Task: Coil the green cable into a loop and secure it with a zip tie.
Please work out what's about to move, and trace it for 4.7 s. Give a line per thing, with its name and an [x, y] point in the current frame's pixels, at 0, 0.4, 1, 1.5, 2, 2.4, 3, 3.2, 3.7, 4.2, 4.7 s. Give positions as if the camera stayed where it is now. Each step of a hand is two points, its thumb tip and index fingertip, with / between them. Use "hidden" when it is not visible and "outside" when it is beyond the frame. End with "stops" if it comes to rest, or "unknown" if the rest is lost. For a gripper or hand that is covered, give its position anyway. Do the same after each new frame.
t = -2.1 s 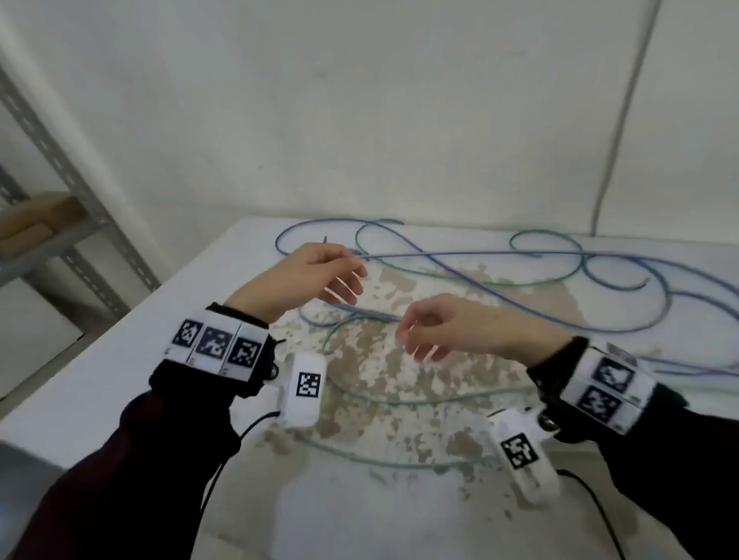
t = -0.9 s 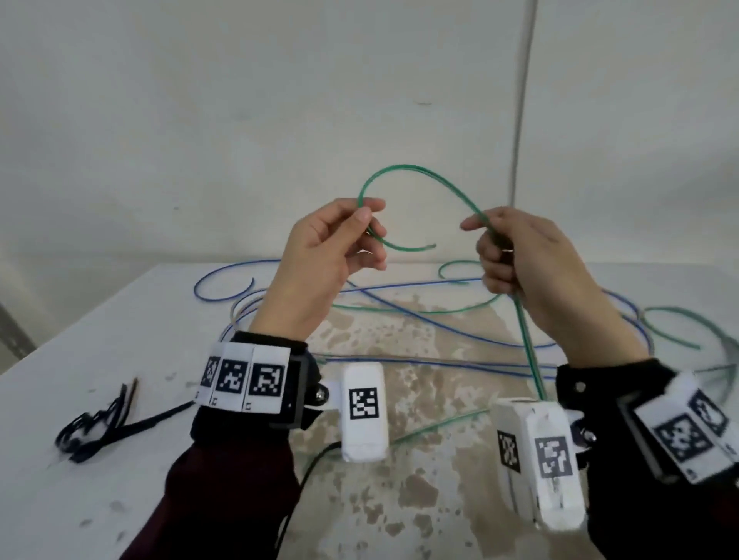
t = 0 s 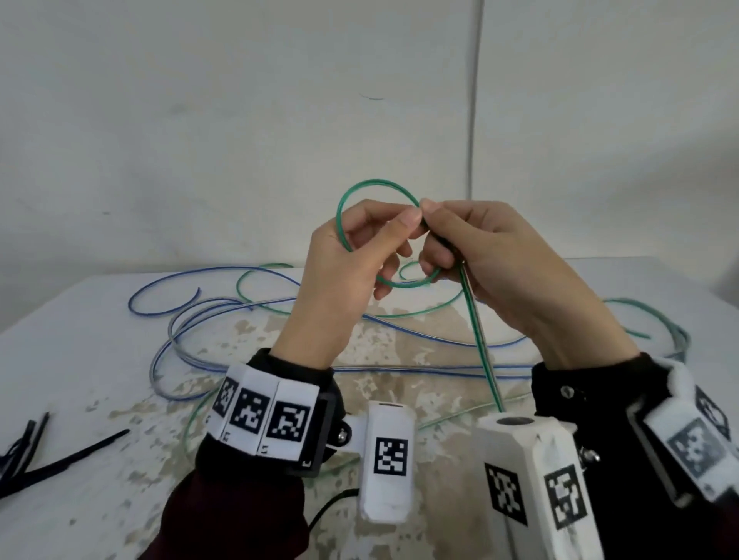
green cable: [410, 196] [406, 199] [376, 210] [395, 240] [398, 267] [391, 254] [388, 258] [390, 268] [388, 263] [386, 267] [393, 264]
left hand: [413, 214]/[418, 226] [344, 205]/[351, 211] [344, 190]/[339, 205] [376, 245]/[377, 224] [392, 233]/[402, 264] [377, 214]/[372, 248] [371, 213]/[374, 252] [381, 223]/[388, 258] [371, 214]/[376, 255] [370, 217]/[371, 257] [376, 216]/[378, 262]
right hand: [421, 202]/[412, 244] [464, 210]/[436, 234] [396, 228]/[371, 236] [416, 216]/[411, 236] [405, 223]/[398, 261] [403, 221]/[378, 256] [400, 223]/[380, 263] [399, 223]/[397, 264] [398, 221]/[388, 258] [395, 224]/[382, 256] [406, 217]/[402, 255]

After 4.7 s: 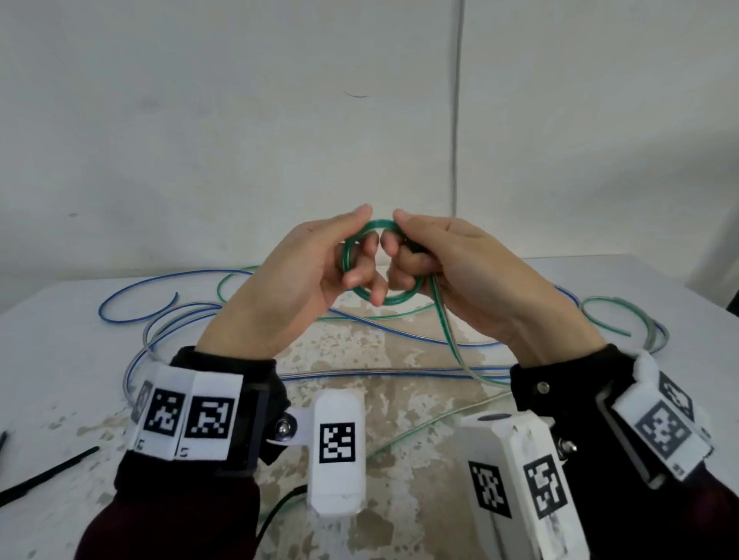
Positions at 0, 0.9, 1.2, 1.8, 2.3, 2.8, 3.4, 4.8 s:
green cable: [383, 261] [381, 261] [380, 255] [377, 262] [376, 261] [376, 264] [373, 265] [379, 234]
left hand: [365, 211]/[368, 258] [371, 208]/[373, 252] [372, 196]/[375, 246] [373, 189]/[385, 253] [374, 195]/[355, 256] [377, 208]/[370, 257] [367, 203]/[343, 257] [352, 185]/[361, 237]
right hand: [397, 211]/[393, 251] [387, 208]/[392, 257] [388, 213]/[378, 257] [393, 207]/[395, 252] [392, 213]/[385, 261] [401, 210]/[392, 252] [386, 217]/[370, 266] [405, 193]/[381, 237]

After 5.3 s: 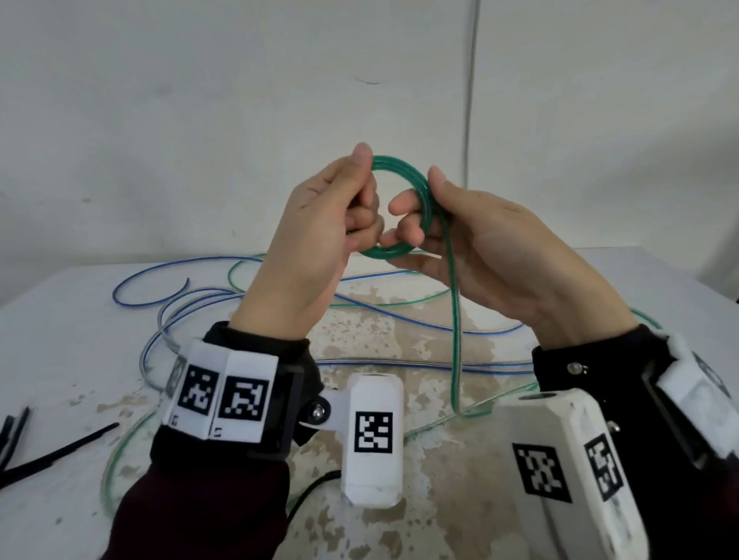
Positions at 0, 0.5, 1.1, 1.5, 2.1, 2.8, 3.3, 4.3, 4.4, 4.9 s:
green cable: [393, 208] [364, 208] [401, 254] [399, 209] [396, 228] [403, 210] [396, 212] [409, 190] [417, 197] [382, 219]
left hand: [367, 156]/[367, 209] [336, 144]/[342, 196] [385, 216]/[386, 251] [375, 165]/[385, 204] [380, 177]/[372, 230] [369, 155]/[369, 214] [369, 164]/[378, 212] [367, 172]/[388, 199] [373, 188]/[398, 205] [364, 170]/[355, 217]
right hand: [427, 169]/[398, 213] [403, 190]/[357, 213] [408, 200]/[401, 242] [428, 170]/[414, 211] [415, 176]/[405, 227] [431, 160]/[425, 211] [425, 163]/[416, 213] [455, 152]/[433, 187] [457, 150]/[438, 190] [419, 178]/[388, 214]

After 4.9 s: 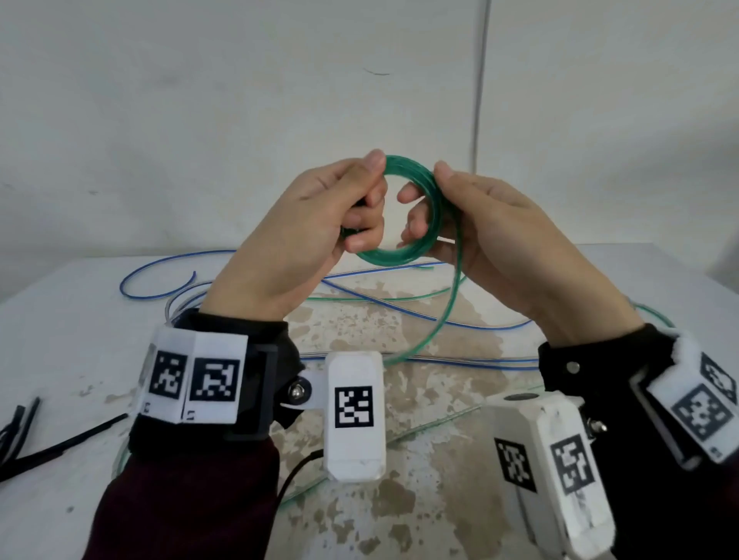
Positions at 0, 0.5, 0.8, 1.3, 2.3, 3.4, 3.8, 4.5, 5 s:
green cable: [395, 210] [408, 248] [406, 211] [400, 196] [411, 245] [414, 221] [409, 193] [400, 226] [304, 290]
left hand: [377, 159]/[368, 208] [399, 193]/[397, 237] [377, 158]/[380, 203] [356, 146]/[369, 186] [412, 206]/[412, 235] [393, 175]/[391, 217] [371, 150]/[386, 182] [380, 165]/[399, 176] [280, 219]/[297, 236]
right hand: [433, 168]/[401, 205] [425, 190]/[404, 234] [448, 167]/[419, 190] [431, 176]/[399, 199] [427, 188]/[419, 238] [442, 180]/[408, 212] [450, 170]/[411, 195] [430, 184]/[407, 217] [352, 254]/[326, 300]

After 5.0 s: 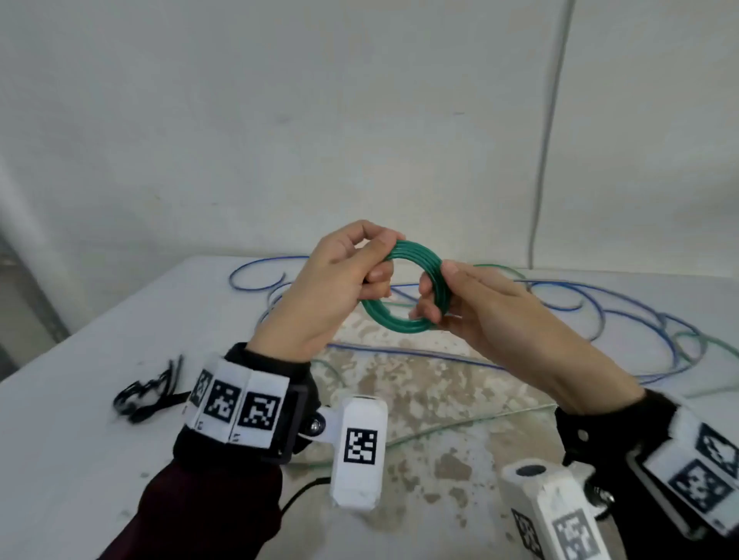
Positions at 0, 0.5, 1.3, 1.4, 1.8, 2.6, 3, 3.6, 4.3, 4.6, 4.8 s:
green cable: [404, 286] [319, 328] [312, 359] [313, 359] [312, 362] [326, 359] [453, 307] [471, 365] [454, 393] stops
black zip tie: hidden hidden [228, 369] [230, 363] [220, 351] [253, 310] [425, 284] [440, 315] [439, 350] [462, 345] [460, 348]
left hand: [392, 234]/[402, 247] [224, 311]/[230, 318] [212, 369]/[209, 366] [215, 368]/[214, 364] [218, 357]/[220, 352] [262, 301]/[254, 301] [379, 265]/[397, 284] [441, 347]/[449, 339] [436, 326]/[448, 335] [460, 338]/[465, 358] [465, 346]/[462, 363]
right hand: [441, 263]/[421, 294] [355, 300]/[336, 325] [344, 329]/[325, 352] [344, 329]/[326, 352] [343, 332]/[325, 354] [355, 328]/[340, 350] [485, 287]/[477, 304] [495, 334]/[491, 357] [471, 354]/[469, 385] [476, 350]/[472, 381] [472, 356]/[466, 385]

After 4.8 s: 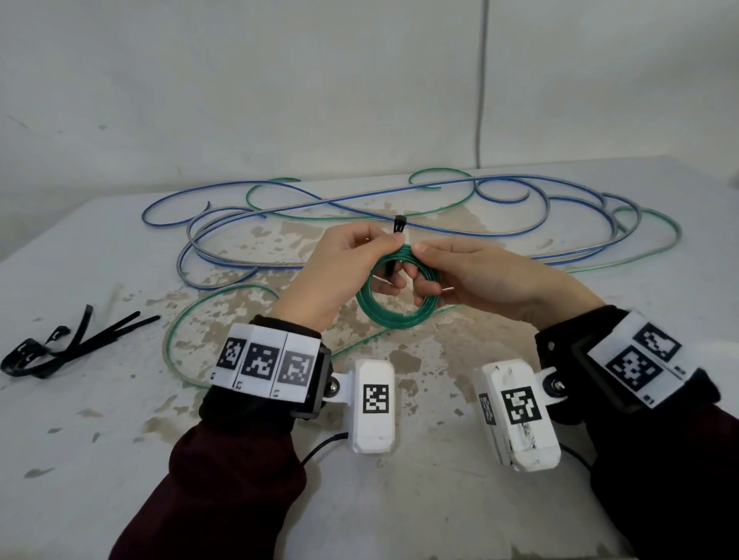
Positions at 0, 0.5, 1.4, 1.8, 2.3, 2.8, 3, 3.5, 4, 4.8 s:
green cable: [398, 286] [387, 280] [385, 281] [382, 283] [386, 306] [396, 307] [391, 292] [397, 284] [393, 292] [410, 301]
black zip tie: [397, 239] [381, 235] [403, 238] [404, 238] [413, 255] [432, 233] [411, 228] [404, 223] [408, 227] [437, 220]
left hand: [402, 236]/[401, 255] [391, 227]/[392, 231] [387, 224]/[398, 214] [395, 225]/[409, 215] [408, 250]/[429, 247] [408, 247]/[427, 262] [390, 235]/[411, 240] [390, 241]/[414, 236] [395, 247]/[416, 241] [414, 259]/[426, 262]
right hand: [411, 245]/[406, 277] [408, 235]/[402, 243] [405, 236]/[411, 261] [403, 228]/[402, 255] [411, 229]/[415, 240] [447, 196]/[451, 203] [407, 223]/[399, 236] [407, 253]/[407, 236] [410, 252]/[402, 237] [427, 220]/[437, 229]

